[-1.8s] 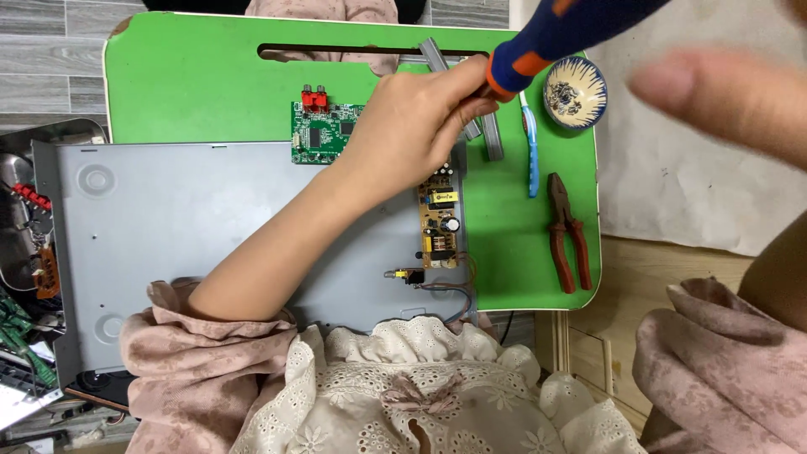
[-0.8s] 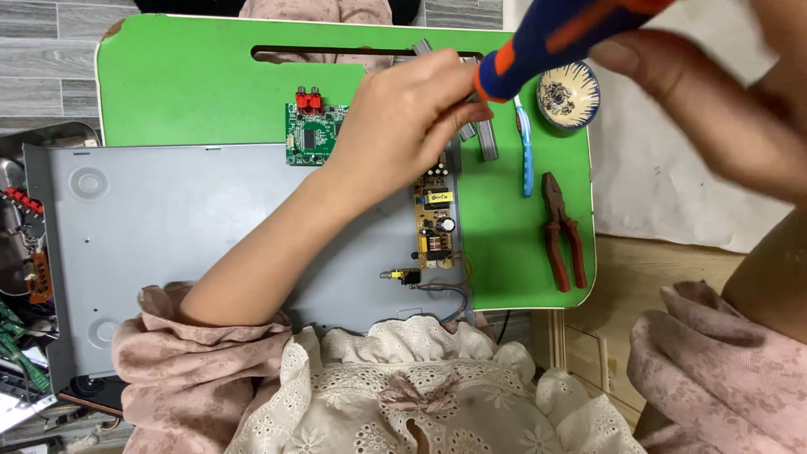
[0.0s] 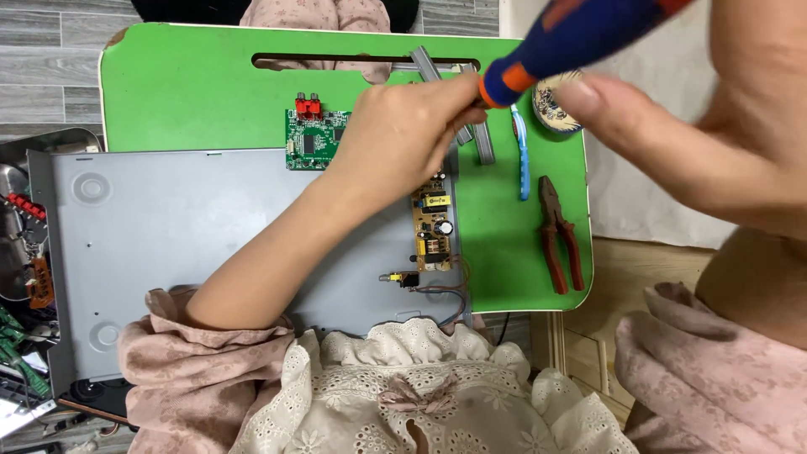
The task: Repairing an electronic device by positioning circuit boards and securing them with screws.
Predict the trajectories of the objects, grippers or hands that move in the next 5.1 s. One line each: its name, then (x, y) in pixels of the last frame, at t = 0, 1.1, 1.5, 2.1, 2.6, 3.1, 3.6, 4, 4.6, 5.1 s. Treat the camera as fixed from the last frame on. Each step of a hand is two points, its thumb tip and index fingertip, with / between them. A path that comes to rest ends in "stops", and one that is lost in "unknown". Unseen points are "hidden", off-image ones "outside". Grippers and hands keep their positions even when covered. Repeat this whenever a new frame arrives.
blue and orange screwdriver: (530, 63) (511, 78) (524, 76) (658, 201) (715, 253) (686, 248) (699, 254) (698, 263) (672, 272) (674, 276)
small silver screw: hidden hidden hidden hidden hidden hidden hidden (482, 174) (448, 193) (449, 199)
left hand: (470, 109)/(476, 90) (517, 117)/(509, 46) (525, 117)/(513, 46) (377, 122)/(377, 79) (447, 282)/(465, 244) (454, 267)/(460, 249) (457, 274)/(468, 240) (461, 203)/(465, 160) (441, 185)/(462, 172) (444, 205)/(459, 189)

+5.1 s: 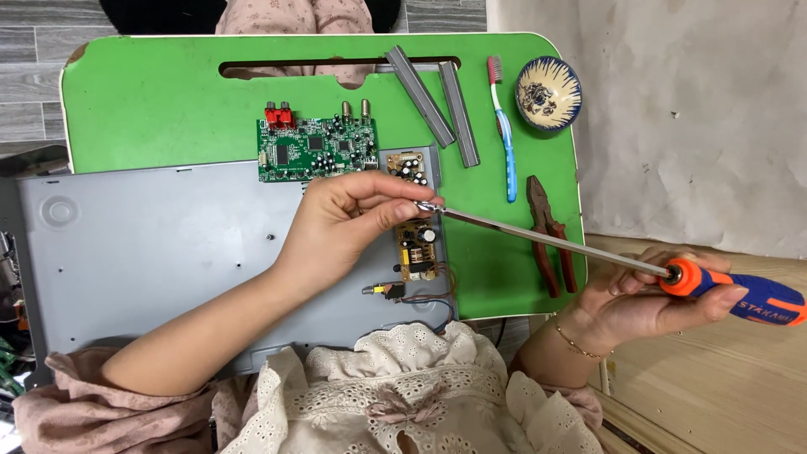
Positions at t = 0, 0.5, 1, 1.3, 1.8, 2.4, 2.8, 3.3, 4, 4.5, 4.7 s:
blue and orange screwdriver: (658, 271) (631, 241) (656, 181) (637, 176) (724, 169) (787, 295) (780, 242) (734, 217) (707, 202) (703, 203) (710, 206)
small silver screw: (420, 204) (416, 209) (431, 149) (422, 159) hidden hidden hidden hidden hidden hidden hidden
left hand: (410, 213)/(424, 195) (415, 214)/(424, 178) (373, 239)/(364, 185) (367, 244)/(357, 189) (375, 239)/(372, 187) (535, 151)/(566, 134) (576, 86)/(579, 78) (541, 92)/(566, 72) (506, 121)/(524, 103) (498, 127)/(516, 108) (499, 118)/(516, 102)
right hand: (735, 309)/(719, 259) (707, 258)/(667, 241) (750, 192)/(726, 175) (714, 176)/(694, 165) outside/(782, 169) outside outside/(806, 254) (774, 227)/(762, 225) (741, 210)/(729, 202) (739, 214)/(731, 205) (749, 221)/(728, 207)

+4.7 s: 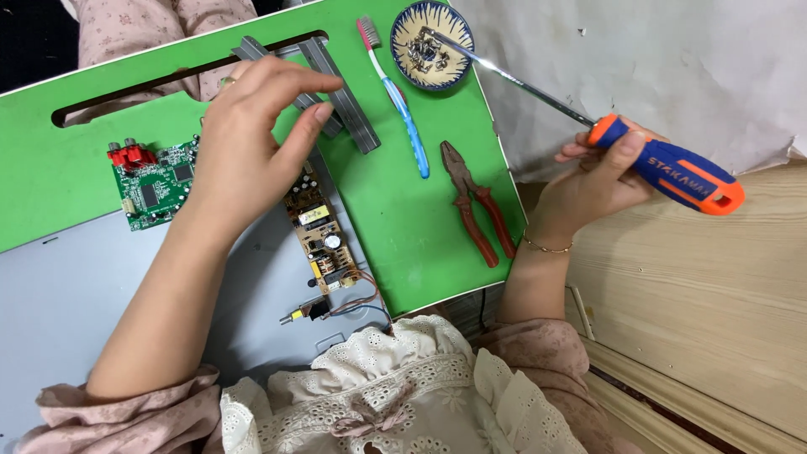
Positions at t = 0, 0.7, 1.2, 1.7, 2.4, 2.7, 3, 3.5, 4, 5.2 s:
blue and orange screwdriver: (603, 130) (618, 136) (614, 143) (572, 149) (550, 148) (555, 155) (538, 147) (558, 148) (534, 130) (530, 204)
small silver screw: hidden hidden (413, 30) (302, 102) (222, 141) (235, 139) (223, 125) (221, 129) hidden (214, 152)
left hand: (323, 109)/(335, 86) (413, 43)/(409, 43) (416, 45)/(417, 30) (259, 113)/(299, 97) (193, 146)/(228, 125) (218, 148)/(229, 126) (202, 140)/(238, 118) (205, 148)/(232, 128) (142, 170)/(181, 168) (168, 169)/(181, 166)
right hand: (642, 138)/(624, 125) (679, 166)/(633, 149) (684, 179)/(635, 162) (658, 179)/(614, 151) (640, 172)/(586, 156) (638, 178)/(588, 157) (612, 171)/(581, 142) (623, 178)/(599, 147) (596, 171)/(577, 124) (601, 250)/(581, 200)

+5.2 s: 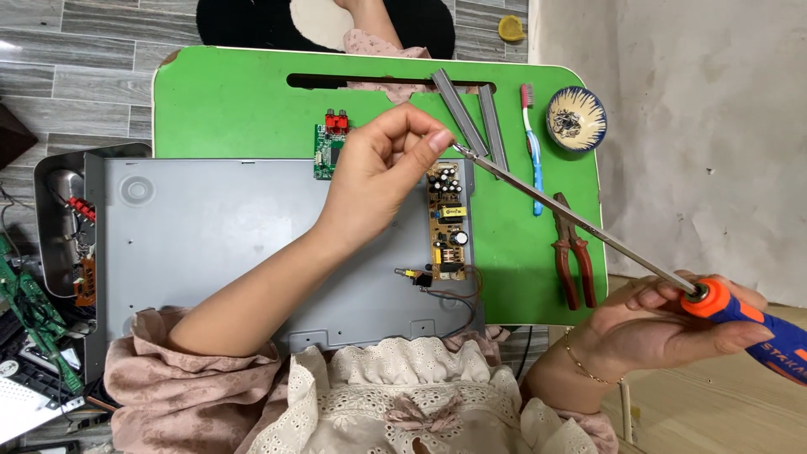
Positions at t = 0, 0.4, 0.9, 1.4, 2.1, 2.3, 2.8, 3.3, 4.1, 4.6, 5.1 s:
blue and orange screwdriver: (681, 284) (668, 250) (656, 241) (725, 235) (646, 178) (640, 176) (579, 92) (520, 66) (541, 81) (555, 83) (537, 80)
small silver screw: (454, 145) (464, 157) (479, 158) (495, 175) (465, 168) (462, 168) (459, 170) hidden hidden hidden hidden
left hand: (443, 144)/(446, 146) (450, 158)/(455, 155) (450, 164)/(459, 150) (447, 240)/(453, 220) (439, 261)/(424, 253) (438, 259)/(423, 252) (452, 205)/(446, 190) (491, 127)/(492, 113) (489, 141)/(491, 110) (484, 145)/(485, 133) (484, 140)/(477, 137)
right hand: (758, 342)/(730, 297) (746, 296)/(702, 264) (723, 277)/(680, 249) outside/(782, 238) (673, 171)/(683, 165) (660, 167)/(672, 162) (567, 91)/(584, 57) (545, 68)/outside (599, 51)/outside unknown

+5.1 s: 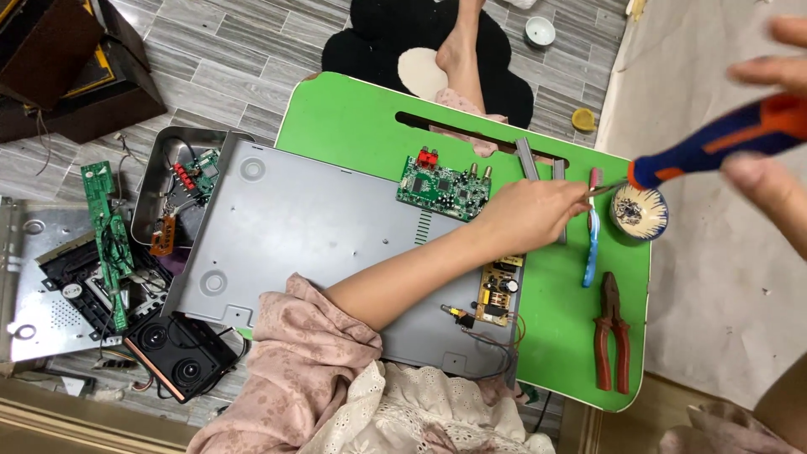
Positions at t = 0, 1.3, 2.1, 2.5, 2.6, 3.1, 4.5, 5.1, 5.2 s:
blue and orange screwdriver: (649, 172) (645, 180) (650, 183) (643, 179) (644, 188) (640, 179) (670, 197) (736, 278) (752, 298)
small silver screw: hidden hidden hidden hidden hidden hidden (562, 227) (529, 182) (522, 173)
left hand: (579, 207)/(570, 203) (585, 208)/(586, 192) (588, 211)/(592, 181) (585, 206)/(589, 182) (588, 209)/(594, 176) (586, 206)/(589, 187) (555, 163)/(558, 163) (466, 136)/(503, 144) (462, 139)/(495, 133)
right hand: (731, 176)/(737, 78) (720, 143)/(773, 78) (706, 141)/(780, 94) (708, 159)/(759, 96) (690, 149)/(767, 111) (710, 168)/(768, 79) (715, 199)/(771, 167) unknown

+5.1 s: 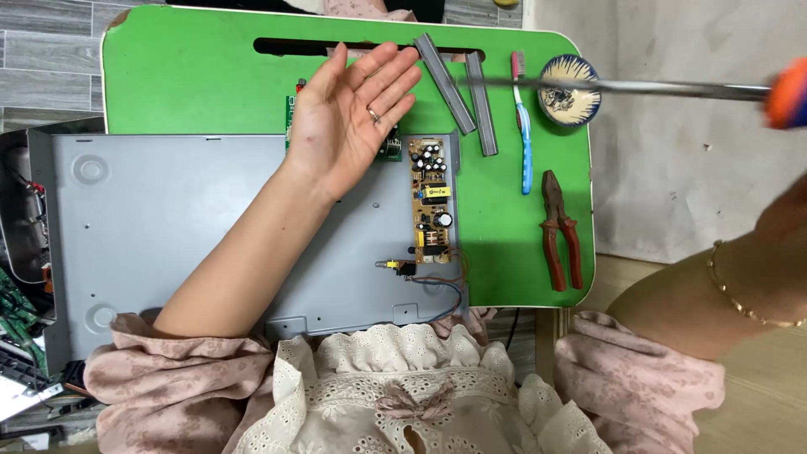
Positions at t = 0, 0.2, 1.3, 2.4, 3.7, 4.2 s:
blue and orange screwdriver: (683, 140) (703, 157) (646, 246) (672, 240) (660, 231) (655, 229)
small silver screw: (434, 89) (427, 79) (404, 143) (445, 114) (436, 116) (437, 108)
left hand: (338, 51)/(392, 48) (338, 56)/(378, 36) (383, 78)/(443, 94) (410, 112)/(414, 96) (413, 118)/(422, 109) (411, 112)/(426, 104)

